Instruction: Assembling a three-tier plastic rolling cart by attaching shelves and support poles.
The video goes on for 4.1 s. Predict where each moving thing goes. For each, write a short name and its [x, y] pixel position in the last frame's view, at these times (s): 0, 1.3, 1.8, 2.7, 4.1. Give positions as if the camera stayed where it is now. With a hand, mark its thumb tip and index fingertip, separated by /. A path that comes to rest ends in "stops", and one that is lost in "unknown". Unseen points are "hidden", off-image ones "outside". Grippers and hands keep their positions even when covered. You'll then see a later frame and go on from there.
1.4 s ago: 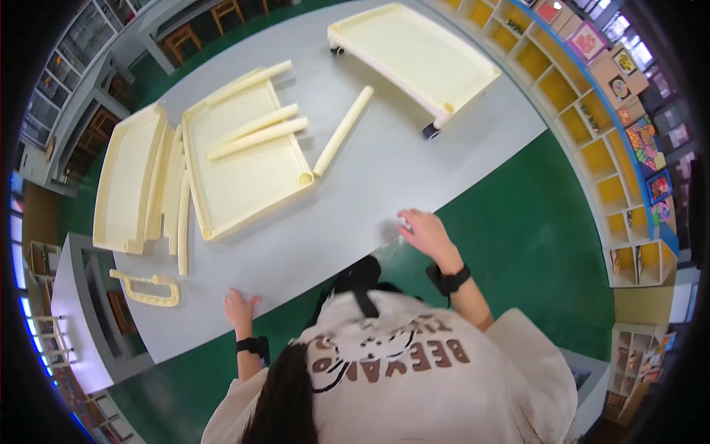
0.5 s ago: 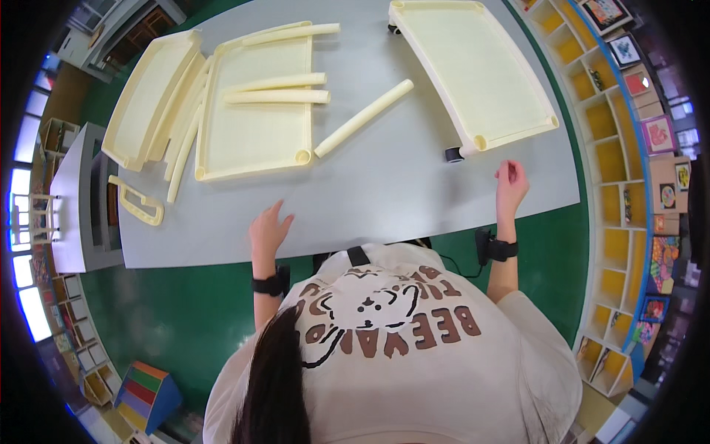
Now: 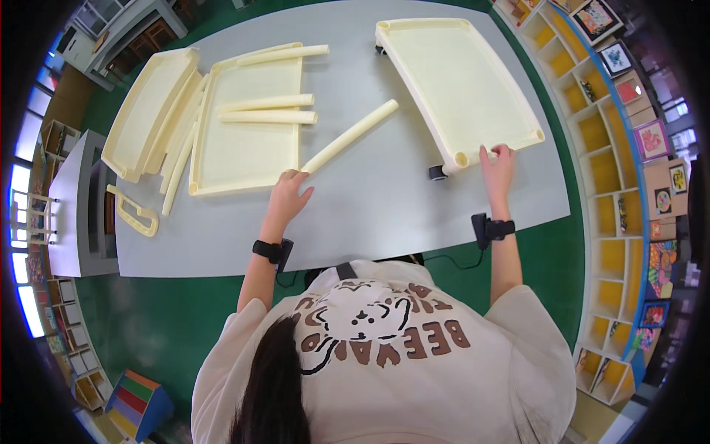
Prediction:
cream cart tray with black wheels: [461, 87] [461, 87] [461, 87] [461, 87] [479, 92]
cream plastic support pole: [349, 135] [424, 205] [551, 172] [506, 117] [501, 124]
left hand: [315, 187]/[310, 173] [364, 207]/[377, 185] [398, 174]/[397, 136] [428, 160]/[419, 146] [441, 146]/[441, 146]
right hand: [481, 149]/[492, 147] [409, 202]/[397, 179] [573, 144]/[570, 140] [509, 96]/[517, 107] [496, 107]/[505, 114]

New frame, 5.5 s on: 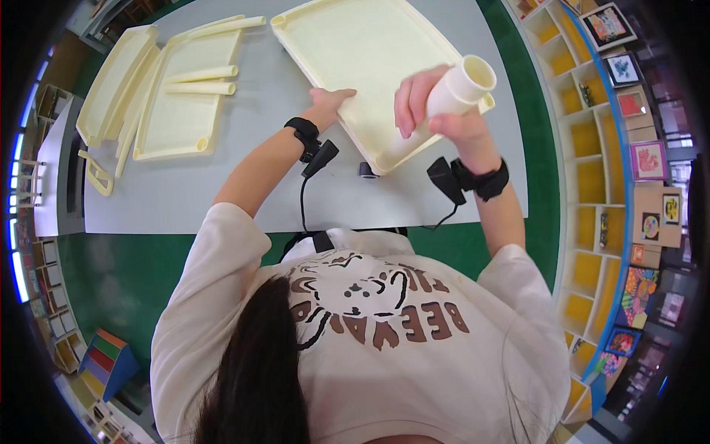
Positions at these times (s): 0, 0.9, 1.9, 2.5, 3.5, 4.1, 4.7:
cream cart tray with black wheels: [377, 64] [368, 68] [352, 86] [353, 89] [359, 88] [342, 92] [320, 87]
cream plastic support pole: [427, 117] [432, 122] [437, 150] [444, 165] [420, 150] [456, 164] [468, 145]
left hand: [349, 87]/[337, 88] [345, 84]/[341, 86] [344, 94]/[337, 103] [330, 90]/[332, 105] [329, 88]/[327, 103] [335, 110]/[324, 117] [342, 132]/[333, 134]
right hand: [431, 121]/[428, 115] [455, 84]/[459, 98] [458, 90]/[468, 104] [459, 137]/[478, 146] [426, 142]/[450, 144] [478, 128]/[488, 140] [495, 96]/[507, 110]

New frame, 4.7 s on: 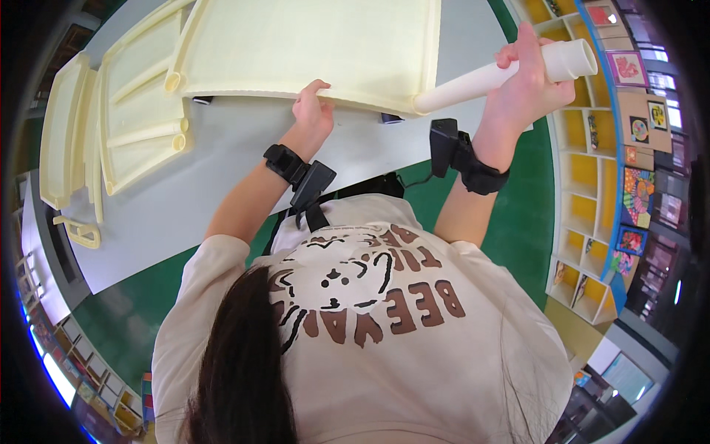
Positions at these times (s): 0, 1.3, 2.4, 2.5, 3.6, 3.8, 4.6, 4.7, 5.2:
cream cart tray with black wheels: [316, 33] [315, 40] [347, 55] [347, 55] [340, 14] [349, 7] outside stops
cream plastic support pole: [499, 75] [496, 69] [487, 74] [488, 74] [535, 59] [540, 55] [550, 41] [550, 35] [537, 9]
cream plastic support pole: [146, 133] [146, 133] [146, 133] [146, 133] [146, 133] [146, 133] [149, 111] [152, 110] [190, 63]
left hand: [328, 81]/[317, 86] [331, 71]/[319, 77] [325, 70]/[312, 74] [325, 70]/[312, 74] [271, 86]/[279, 85] [194, 98]/[192, 99] [174, 97]/[176, 109] [176, 106]/[178, 118] [226, 129]/[219, 113]
right hand: [521, 26]/[534, 40] [544, 9]/[546, 23] [541, 18]/[544, 28] [542, 18]/[544, 29] [575, 28]/[576, 36] [578, 26]/[577, 29] [582, 17]/[580, 14] [580, 11]/[578, 8] outside

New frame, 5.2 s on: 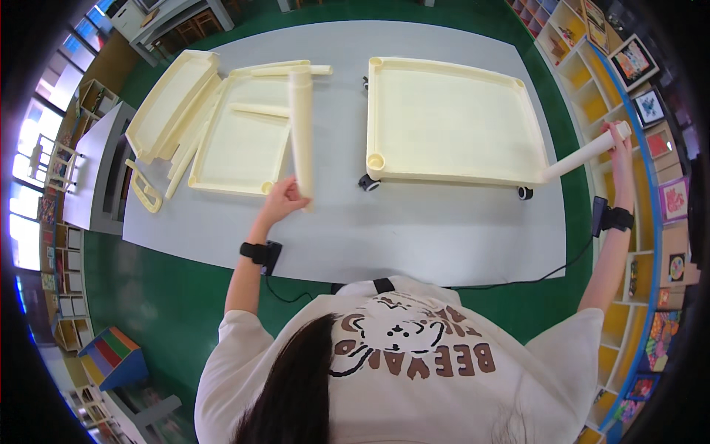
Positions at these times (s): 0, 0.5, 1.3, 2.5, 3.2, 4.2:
cream cart tray with black wheels: [455, 120] [455, 120] [455, 120] [433, 133] [458, 170] [423, 139]
cream plastic support pole: [302, 135] [444, 167] [408, 116] [384, 135] [388, 155] [435, 173]
left hand: [307, 196]/[305, 180] [387, 203]/[392, 185] [371, 138]/[379, 144] [387, 170]/[393, 166] [395, 173]/[405, 170] [383, 146]/[383, 152]
right hand: [615, 123]/[613, 119] [477, 212]/[517, 133] [429, 92]/[437, 101] [409, 129]/[420, 133] [414, 134]/[419, 139] [455, 154]/[461, 161]

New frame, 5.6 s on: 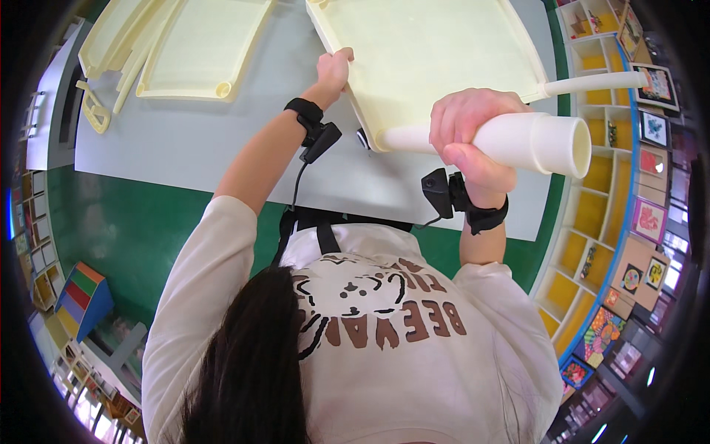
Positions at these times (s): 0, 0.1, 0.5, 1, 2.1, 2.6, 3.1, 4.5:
cream cart tray with black wheels: [427, 50] [425, 49] [422, 48] [418, 48] [426, 54] [415, 61] [419, 58] [410, 64]
cream plastic support pole: [466, 139] [470, 134] [455, 109] [444, 125] [431, 149] [444, 151] [532, 194] [557, 168]
left hand: [353, 51]/[346, 60] [348, 49]/[347, 58] [358, 46]/[353, 54] [363, 45]/[359, 55] [366, 47]/[360, 55] [360, 58]/[355, 63] [372, 96]/[370, 120] [325, 78]/[329, 79]
right hand: [451, 148]/[467, 140] [459, 144]/[475, 136] [450, 67]/[459, 75] [463, 84]/[474, 90] [468, 75]/[474, 89] [496, 83]/[501, 95] [573, 186]/[574, 188] [607, 148]/[605, 155]

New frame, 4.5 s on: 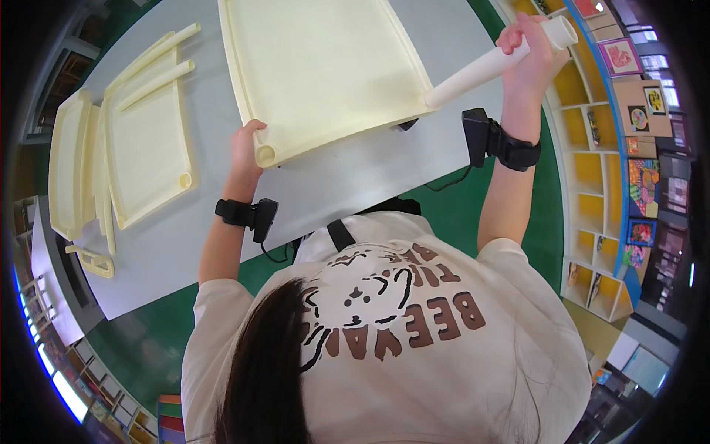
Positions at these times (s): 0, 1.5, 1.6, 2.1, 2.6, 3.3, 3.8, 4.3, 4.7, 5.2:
cream cart tray with black wheels: [322, 61] [323, 49] [323, 49] [323, 49] [323, 49] [323, 49] [333, 54] [333, 55] [332, 49] [333, 48]
cream plastic support pole: hidden [161, 87] [163, 88] [150, 69] [213, 67] outside outside outside outside outside
left hand: [262, 120]/[267, 118] [176, 85]/[178, 63] [178, 89]/[182, 71] [158, 74]/[159, 54] [258, 146]/[260, 151] [244, 34]/[226, 37] [243, 13]/[247, 22] [245, 13]/[252, 29] [244, 17]/[250, 35] [247, 17]/[251, 36]
right hand: [527, 14]/[530, 22] [591, 167]/[602, 158] [596, 182]/[605, 172] [435, 148]/[431, 134] outside unknown

